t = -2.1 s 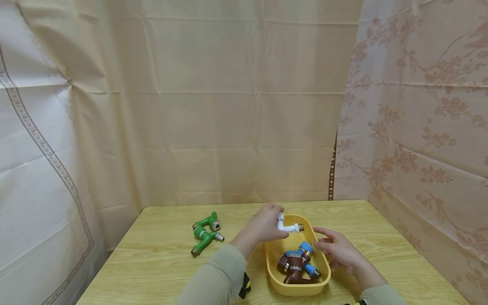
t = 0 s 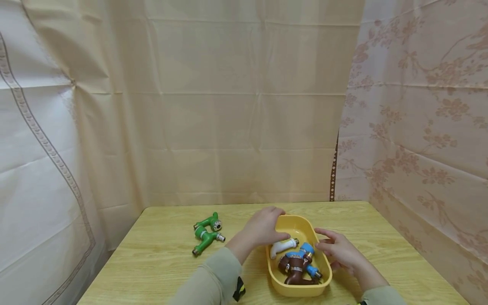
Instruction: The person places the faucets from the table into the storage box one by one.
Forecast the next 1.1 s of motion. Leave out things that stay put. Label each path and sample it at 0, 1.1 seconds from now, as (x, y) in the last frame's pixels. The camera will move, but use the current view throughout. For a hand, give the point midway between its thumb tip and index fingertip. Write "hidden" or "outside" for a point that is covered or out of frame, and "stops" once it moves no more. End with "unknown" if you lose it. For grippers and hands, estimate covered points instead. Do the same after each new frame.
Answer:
left hand: (288, 225) (267, 209)

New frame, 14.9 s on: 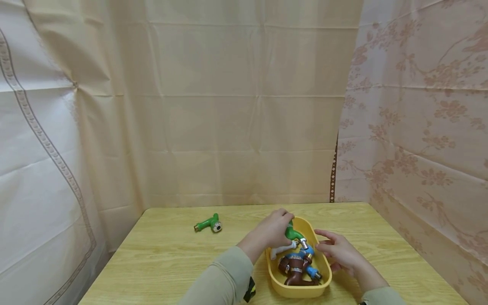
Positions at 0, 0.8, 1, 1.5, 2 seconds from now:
left hand: (294, 230) (294, 231) (293, 231) (290, 224) (280, 212)

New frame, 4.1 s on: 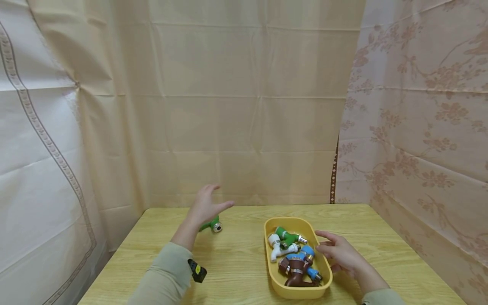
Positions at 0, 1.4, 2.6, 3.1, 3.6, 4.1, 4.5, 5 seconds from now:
left hand: (229, 193) (210, 206) (203, 220) (203, 225) (204, 229) stops

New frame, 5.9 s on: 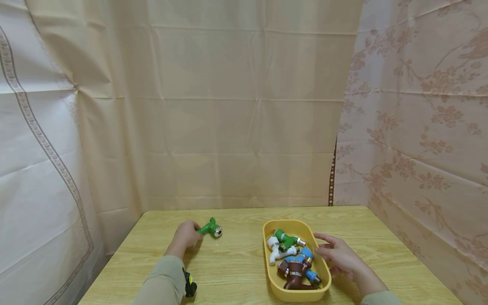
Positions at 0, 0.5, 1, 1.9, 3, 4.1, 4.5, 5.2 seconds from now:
green faucet: (210, 226) (213, 220) (218, 213) (227, 209) (250, 214) (279, 224) (285, 229) (291, 239)
left hand: (201, 234) (205, 227) (210, 220) (220, 216) (242, 221) (268, 229) (276, 233) (279, 234)

